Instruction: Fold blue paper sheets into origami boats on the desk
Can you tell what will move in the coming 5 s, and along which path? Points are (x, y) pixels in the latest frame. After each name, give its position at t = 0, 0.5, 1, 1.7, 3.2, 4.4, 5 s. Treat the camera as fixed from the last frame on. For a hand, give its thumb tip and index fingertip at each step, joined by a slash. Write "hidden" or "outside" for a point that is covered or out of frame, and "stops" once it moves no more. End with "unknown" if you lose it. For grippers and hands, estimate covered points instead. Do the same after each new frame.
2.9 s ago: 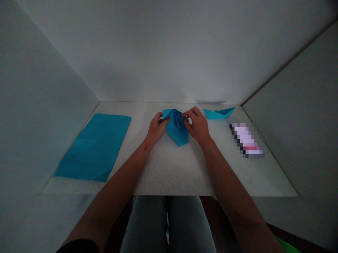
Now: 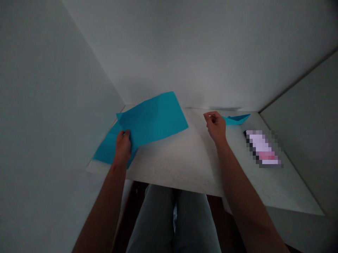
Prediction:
blue origami paper: (153, 120) (127, 137) (127, 143) (121, 142) (128, 139) stops
blue origami paper: (236, 120) (236, 120) (236, 120) (236, 120) (238, 111) (186, 132) (184, 126)
left hand: (131, 129)/(131, 131) (111, 155)/(104, 154) (110, 158)/(104, 155) (100, 148)/(92, 147) (225, 116)/(226, 115) (188, 124)/(182, 126) (172, 113)/(172, 119)
right hand: (204, 114)/(205, 117) (195, 122)/(196, 124) (195, 121)/(196, 123) (195, 121)/(196, 123) (194, 119)/(192, 118) (190, 131)/(185, 118) (191, 124)/(189, 122)

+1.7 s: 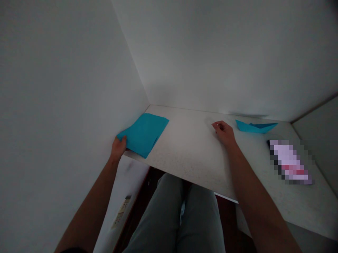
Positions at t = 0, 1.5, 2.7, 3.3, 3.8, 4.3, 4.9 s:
blue origami paper: (144, 134) (151, 132) stops
blue origami paper: (256, 127) (258, 118) (201, 134) (200, 127) (202, 125) (205, 128) (204, 125)
left hand: (129, 137)/(123, 135) (245, 122)/(246, 121) (204, 126)/(198, 127) (191, 114)/(190, 120) (199, 121)/(197, 123) stops
right hand: (213, 124)/(213, 126) (211, 122)/(209, 121) (206, 133)/(202, 120) (208, 126)/(206, 124) (212, 124)/(212, 118) (213, 124)/(214, 124) (213, 122)/(215, 127)

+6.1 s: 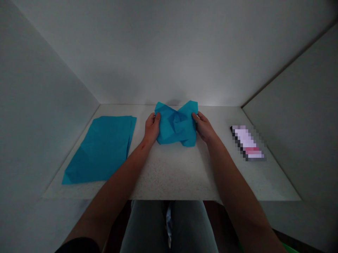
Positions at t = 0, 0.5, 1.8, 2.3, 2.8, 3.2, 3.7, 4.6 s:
blue origami paper: (177, 124) (179, 119) hidden (102, 147) (102, 148) (99, 148) (121, 157) (177, 180)
left hand: (160, 112)/(159, 119) (153, 110)/(154, 118) unknown
right hand: (191, 112)/(187, 113) (204, 108)/(201, 112) (197, 113)/(196, 115) (186, 150)/(186, 148) (188, 156)/(188, 156) (187, 156)/(187, 157) (189, 154)/(187, 151) (199, 198)/(193, 181)

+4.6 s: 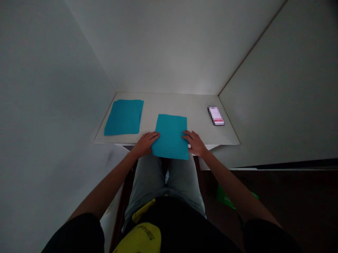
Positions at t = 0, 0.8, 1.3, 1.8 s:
blue origami paper: (171, 136) (173, 126) (173, 121) (174, 129)
left hand: (151, 147)/(160, 136) (159, 131)/(156, 129) (156, 112)/(153, 114) (162, 129)/(161, 126)
right hand: (184, 146)/(181, 138) (184, 132)/(186, 128) (190, 120)/(193, 122) (187, 126)/(188, 127)

